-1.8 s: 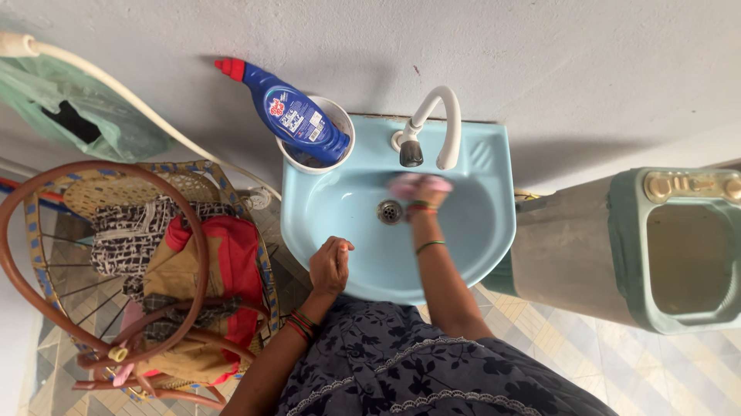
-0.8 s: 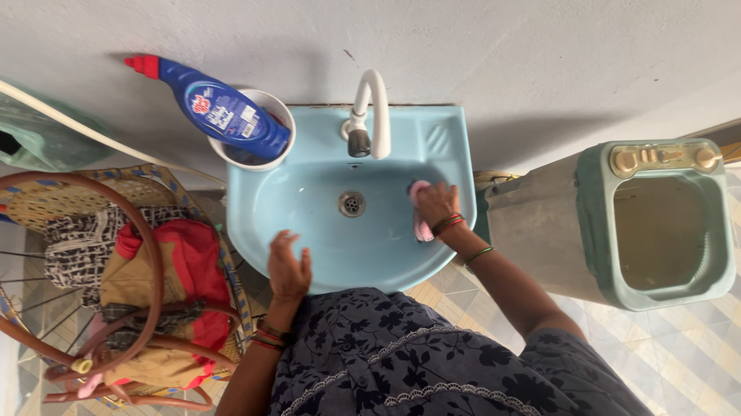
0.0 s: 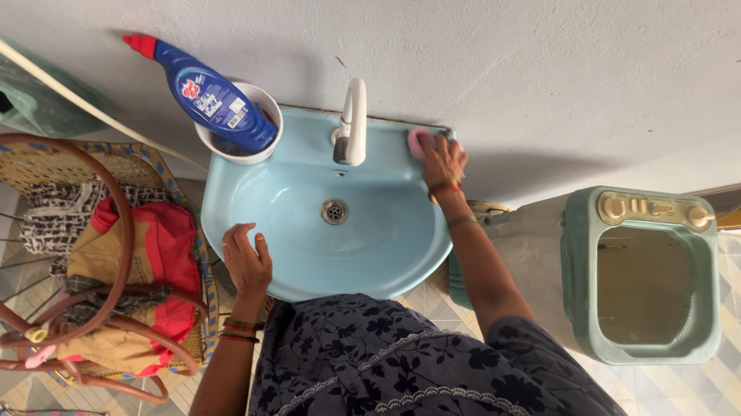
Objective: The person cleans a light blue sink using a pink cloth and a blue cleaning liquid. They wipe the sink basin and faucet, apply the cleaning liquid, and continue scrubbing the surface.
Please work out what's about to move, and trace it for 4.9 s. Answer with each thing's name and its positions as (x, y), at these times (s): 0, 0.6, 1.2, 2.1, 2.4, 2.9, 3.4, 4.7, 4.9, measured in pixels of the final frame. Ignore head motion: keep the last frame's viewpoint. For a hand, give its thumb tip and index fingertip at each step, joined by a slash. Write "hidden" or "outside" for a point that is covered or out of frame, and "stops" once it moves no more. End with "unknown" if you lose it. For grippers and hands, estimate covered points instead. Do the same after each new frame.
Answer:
pink cloth with steel scrubber: (426, 143) (426, 143) (412, 137) (412, 144) (403, 162) (375, 104) (377, 75) (374, 61) (373, 93)
left hand: (259, 232)/(252, 224) (251, 231)/(247, 226) (250, 231)/(247, 228) (248, 232)/(249, 229) (318, 163)/(307, 146) (370, 87)/(344, 66) (377, 77)/(338, 52) (363, 86)/(328, 65) (353, 98)/(318, 72)
right hand: (432, 160)/(421, 139) (430, 158)/(424, 138) (417, 154)/(414, 129) (411, 166)/(406, 139) (399, 170)/(402, 153) (361, 112)/(373, 96) (356, 86)/(370, 72) (362, 88)/(359, 60) (372, 104)/(359, 88)

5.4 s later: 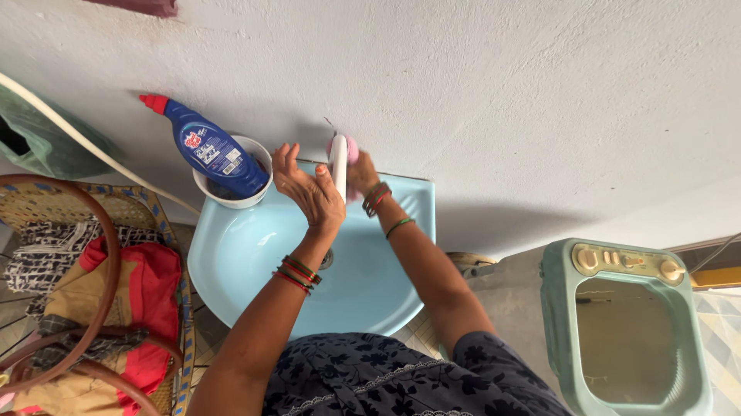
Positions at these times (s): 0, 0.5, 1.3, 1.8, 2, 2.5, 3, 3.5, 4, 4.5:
pink cloth with steel scrubber: (350, 155) (339, 178) (350, 167) (338, 184) (337, 171) (355, 165) (337, 168) (342, 136) (339, 215) (341, 248)
left hand: (321, 169)/(295, 147) (238, 168)/(222, 152) (349, 149)/(329, 129) (247, 167)/(230, 144) (240, 158)/(222, 131) (329, 150)/(305, 126) (268, 163)/(252, 140) (322, 146)/(301, 123) (353, 147)/(333, 126) (345, 152)/(332, 128)
right hand: (329, 165)/(331, 146) (340, 197)/(324, 196) (332, 175)/(338, 162) (338, 196)/(322, 198) (340, 182)/(321, 180) (338, 177)/(340, 158) (342, 183)/(324, 178) (331, 162)/(328, 136) (325, 233)/(324, 209) (340, 256)/(332, 243)

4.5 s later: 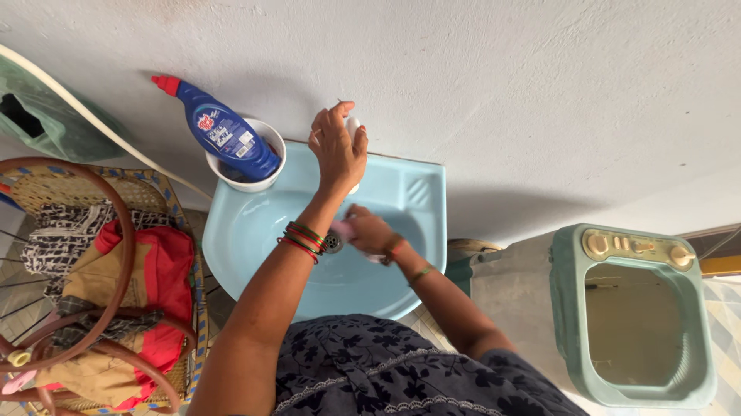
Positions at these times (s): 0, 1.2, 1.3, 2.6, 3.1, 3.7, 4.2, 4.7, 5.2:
pink cloth with steel scrubber: (351, 232) (354, 211) (355, 224) (409, 188) (370, 215) (351, 223) (357, 243) (322, 213) (291, 154)
blue cleaner bottle with red cap: (222, 131) (222, 131) (222, 131) (222, 131) (222, 131) (222, 131) (222, 131) (241, 121) (86, 120)
white plastic tub: (247, 157) (247, 157) (247, 157) (247, 157) (247, 157) (247, 157) (247, 157) (266, 150) (136, 141)
left hand: (363, 132)/(351, 106) (361, 134)/(348, 110) (362, 135)/(349, 110) (360, 134)/(347, 114) (363, 135)/(350, 115) (363, 133)/(353, 117) (228, 151)/(205, 145) (242, 164)/(248, 138) (121, 178)/(109, 143)
right hand: (350, 240)/(343, 226) (359, 225)/(346, 222) (360, 222)/(357, 219) (407, 205)/(406, 186) (375, 233)/(371, 212) (351, 229)/(357, 216) (360, 240)/(363, 231) (327, 216)/(326, 198) (299, 170)/(290, 151)

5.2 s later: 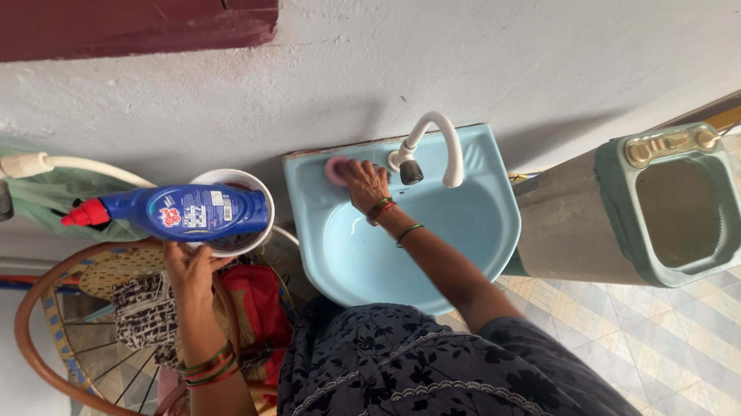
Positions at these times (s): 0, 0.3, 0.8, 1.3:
pink cloth with steel scrubber: (340, 171) (350, 200) (381, 228) (461, 186)
blue cleaner bottle with red cap: (185, 213) (205, 221) (274, 180) (334, 160)
white plastic tub: (227, 215) (245, 225) (310, 193) (361, 170)
left hand: (209, 247)/(187, 218) (225, 251)/(206, 226) (274, 224)/(261, 191) (326, 188)/(316, 166)
right hand: (353, 185)/(339, 168) (349, 207)/(359, 202) (392, 236)/(376, 234) (477, 174)/(471, 175)

